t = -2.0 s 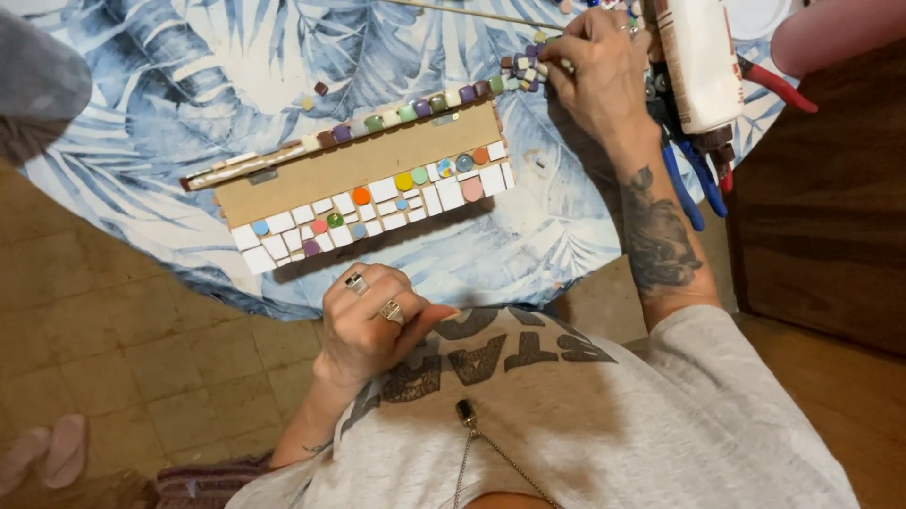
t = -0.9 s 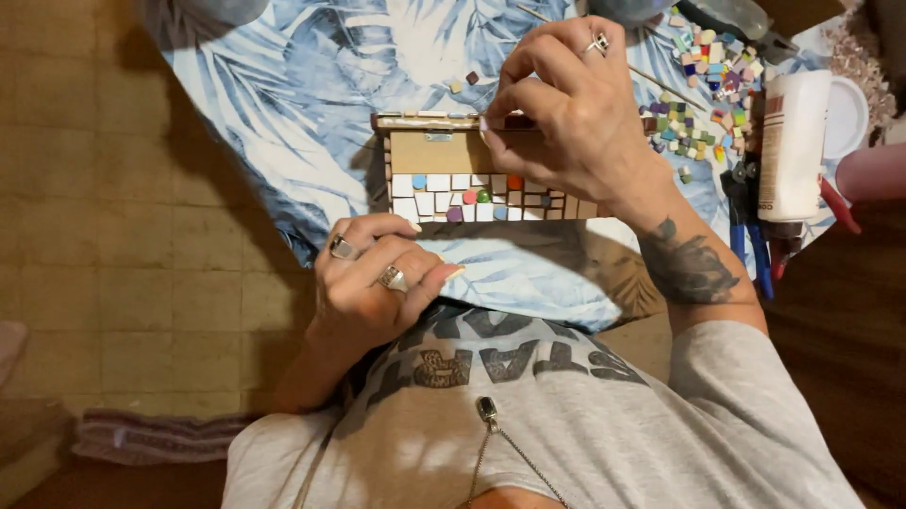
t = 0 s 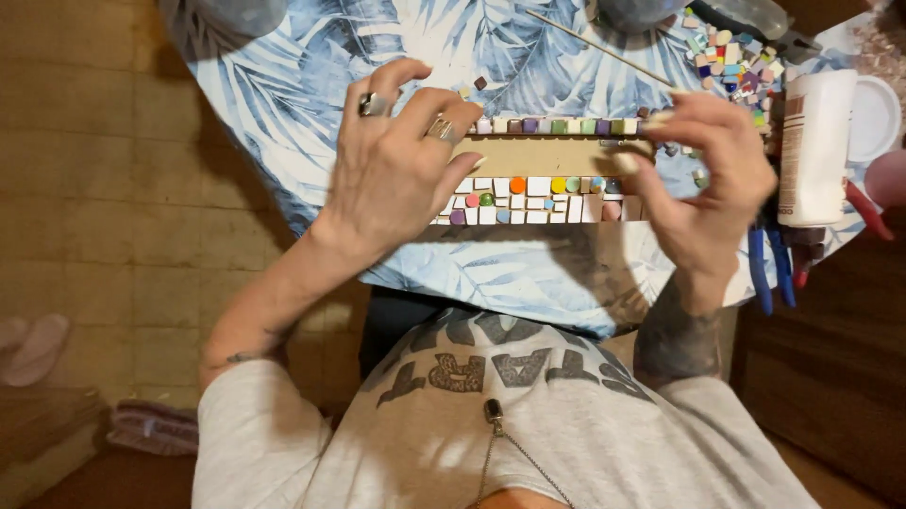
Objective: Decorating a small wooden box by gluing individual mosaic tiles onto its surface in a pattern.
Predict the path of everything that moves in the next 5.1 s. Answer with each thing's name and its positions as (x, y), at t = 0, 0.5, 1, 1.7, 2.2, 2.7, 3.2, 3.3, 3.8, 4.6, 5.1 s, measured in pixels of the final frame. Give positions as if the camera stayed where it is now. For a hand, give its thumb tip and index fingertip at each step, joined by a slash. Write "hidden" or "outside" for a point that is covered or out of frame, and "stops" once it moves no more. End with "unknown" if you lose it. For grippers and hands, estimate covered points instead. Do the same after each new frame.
left hand: (478, 157)/(472, 113) (483, 135)/(481, 115) (489, 133)/(479, 119) (487, 132)/(470, 118) (484, 132)/(469, 120) (487, 134)/(468, 123) (483, 133)/(467, 124) (484, 132)/(468, 121) (449, 162)/(408, 75) (529, 272)/(519, 273) (565, 278)/(552, 287)
right hand: (638, 142)/(655, 130) (712, 181)/(724, 182) (690, 160)/(703, 159) (546, 143)/(507, 120) (534, 144)/(501, 120) (529, 147)/(495, 126) (517, 147)/(494, 124) (513, 149)/(494, 125) (517, 151)/(493, 123) (788, 204)/(737, 172) (727, 188)/(733, 179)

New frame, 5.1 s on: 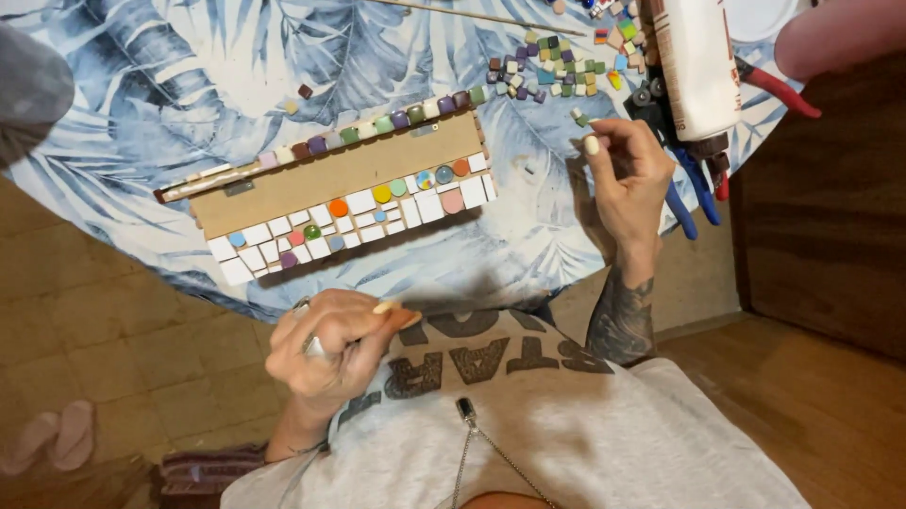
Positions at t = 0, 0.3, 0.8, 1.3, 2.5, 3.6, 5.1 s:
light green mosaic tile: hidden hidden hidden (522, 173) (331, 310) (218, 199) (242, 184)
left hand: (400, 308)/(385, 322) (417, 326)/(354, 360) (366, 336)/(361, 324) (383, 372)/(394, 286) (224, 371)/(350, 289) (175, 404)/(244, 411) (250, 188)/(235, 172)
right hand: (589, 138)/(594, 126) (569, 71)/(571, 60) (531, 39)/(548, 24) (540, 168)/(521, 165) (339, 308)/(332, 284) (228, 192)/(230, 183) (480, 159)/(493, 154)

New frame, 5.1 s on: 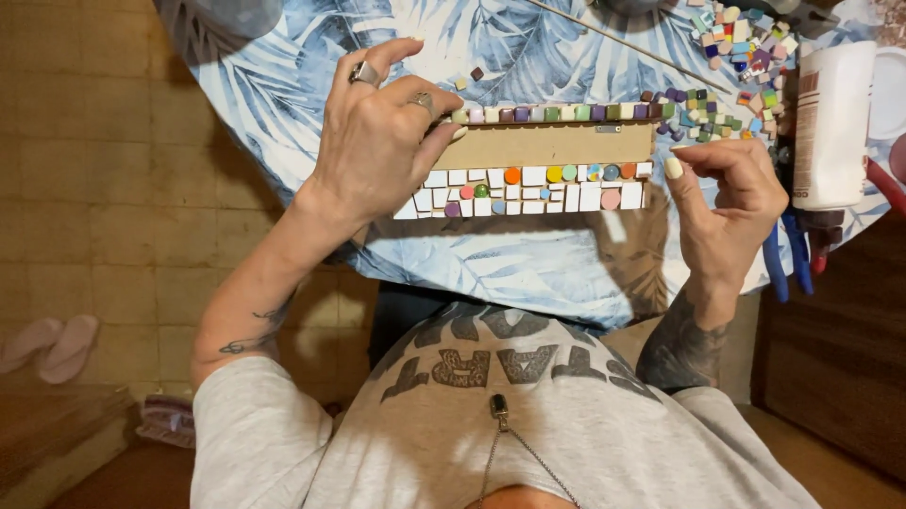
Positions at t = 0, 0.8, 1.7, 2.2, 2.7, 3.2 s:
left hand: (457, 124)/(452, 105) (460, 120)/(450, 105) (458, 123)/(448, 104) (457, 125)/(444, 109) (458, 126)/(453, 101) (443, 180)/(407, 117)
right hand: (670, 153)/(679, 152) (596, 141)/(609, 129) (497, 130)/(469, 113) (487, 123)/(469, 112) (639, 107)/(632, 68) (826, 189)/(817, 162)

